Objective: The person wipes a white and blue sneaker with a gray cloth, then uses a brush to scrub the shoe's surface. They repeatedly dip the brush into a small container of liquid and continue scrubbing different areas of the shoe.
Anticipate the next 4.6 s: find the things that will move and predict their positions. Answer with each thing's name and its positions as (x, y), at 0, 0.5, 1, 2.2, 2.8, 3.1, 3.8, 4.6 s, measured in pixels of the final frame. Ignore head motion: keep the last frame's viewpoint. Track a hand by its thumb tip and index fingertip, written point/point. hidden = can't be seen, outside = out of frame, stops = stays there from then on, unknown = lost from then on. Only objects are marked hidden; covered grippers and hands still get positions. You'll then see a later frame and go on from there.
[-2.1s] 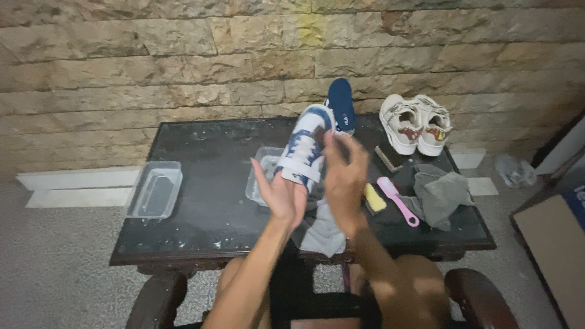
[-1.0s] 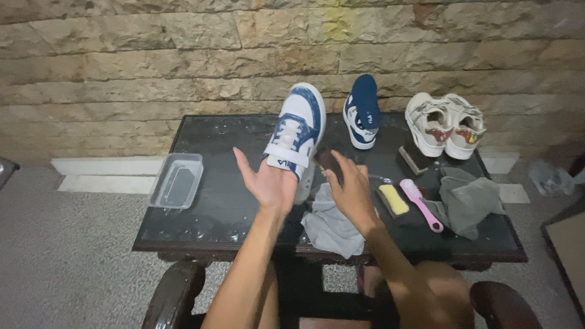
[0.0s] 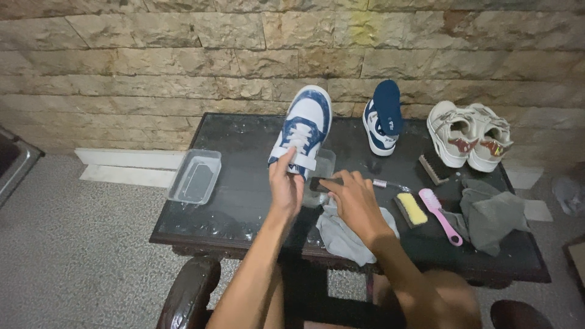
white and blue sneaker: (303, 131) (312, 135) (323, 136) (342, 145) (351, 140) (352, 142) (343, 149) (337, 139)
dark wooden brush with yellow bristles: (324, 185) (324, 188) (330, 185) (368, 161) (359, 163) (356, 163) (384, 151) (365, 161)
left hand: (293, 150)/(292, 142) (311, 145)/(298, 147) (321, 142)/(310, 149) (311, 157)/(332, 146) (312, 158)/(343, 146) (309, 165)/(339, 151) (306, 163)/(336, 146) (315, 173)/(331, 146)
right hand: (331, 192)/(320, 187) (323, 196)/(320, 193) (329, 193)/(326, 195) (352, 166)/(361, 147) (338, 174)/(338, 156) (335, 177)/(335, 159) (365, 152)/(370, 138) (348, 159)/(354, 147)

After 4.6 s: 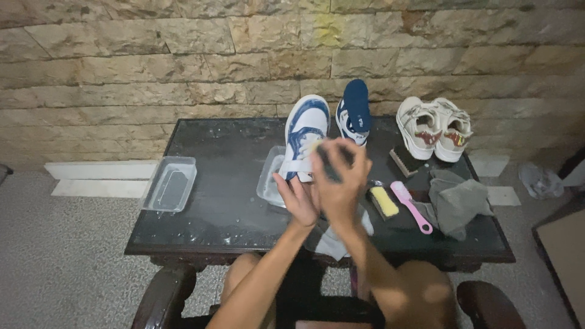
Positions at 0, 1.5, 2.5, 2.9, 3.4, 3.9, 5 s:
white and blue sneaker: (305, 138) (310, 137) (311, 149) (311, 149) (310, 138) (316, 139) (315, 159)
dark wooden brush with yellow bristles: (331, 158) (328, 162) (339, 156) (334, 159) (327, 165) (331, 157) (358, 149)
left hand: (286, 173)/(301, 145) (275, 170)/(310, 145) (291, 165)/(314, 145) (280, 167)/(312, 143) (262, 173)/(292, 150) (263, 171)/(305, 155) (307, 174)/(327, 158)
right hand: (315, 157)/(320, 145) (309, 167)/(313, 152) (324, 153)/(330, 142) (319, 157)/(323, 146) (310, 170)/(313, 158) (309, 176)/(308, 164) (338, 155)/(347, 137)

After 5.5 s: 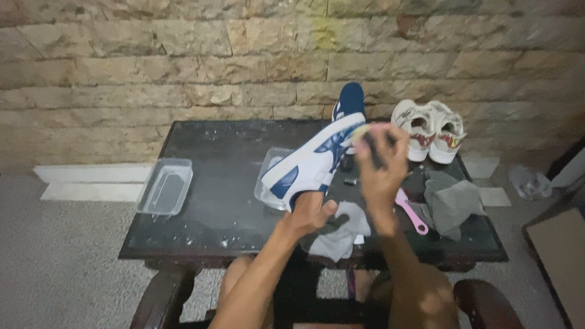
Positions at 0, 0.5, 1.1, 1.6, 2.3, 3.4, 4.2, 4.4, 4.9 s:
white and blue sneaker: (312, 160) (312, 169) (303, 160) (301, 158) (304, 160) (306, 164) (313, 167) (316, 172) (315, 164)
dark wooden brush with yellow bristles: (373, 143) (365, 143) (354, 142) (345, 152) (329, 170) (347, 158) (371, 150) (369, 150) (365, 149)
left hand: (342, 196)/(330, 162) (337, 200)/(333, 186) (327, 187)/(327, 187) (326, 173)/(329, 174) (316, 170)/(331, 177) (310, 181)/(326, 192) (336, 190)/(326, 206) (332, 197)/(329, 212) (308, 176)/(329, 189)
right hand: (361, 142)/(370, 123) (344, 140)/(349, 124) (332, 141)/(336, 129) (328, 148)/(330, 137) (306, 182)/(304, 169) (325, 158)/(327, 146) (357, 144)/(362, 132) (353, 143)/(355, 131) (347, 151)/(351, 140)

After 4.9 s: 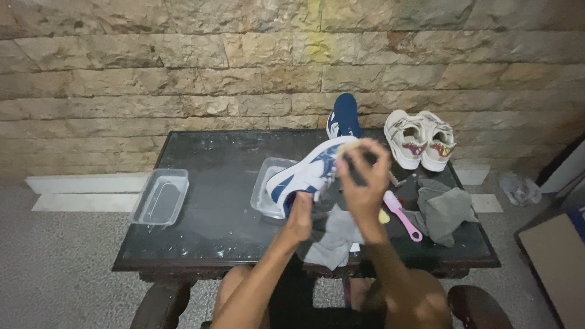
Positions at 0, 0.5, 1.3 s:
white and blue sneaker: (310, 172) (319, 161) (313, 158)
dark wooden brush with yellow bristles: (358, 157) (349, 145) (345, 139)
left hand: (303, 183)/(324, 196) (270, 174)/(314, 156) (273, 169)/(301, 161)
right hand: (341, 159)/(345, 148) (342, 150)/(353, 126) (345, 153)/(354, 127)

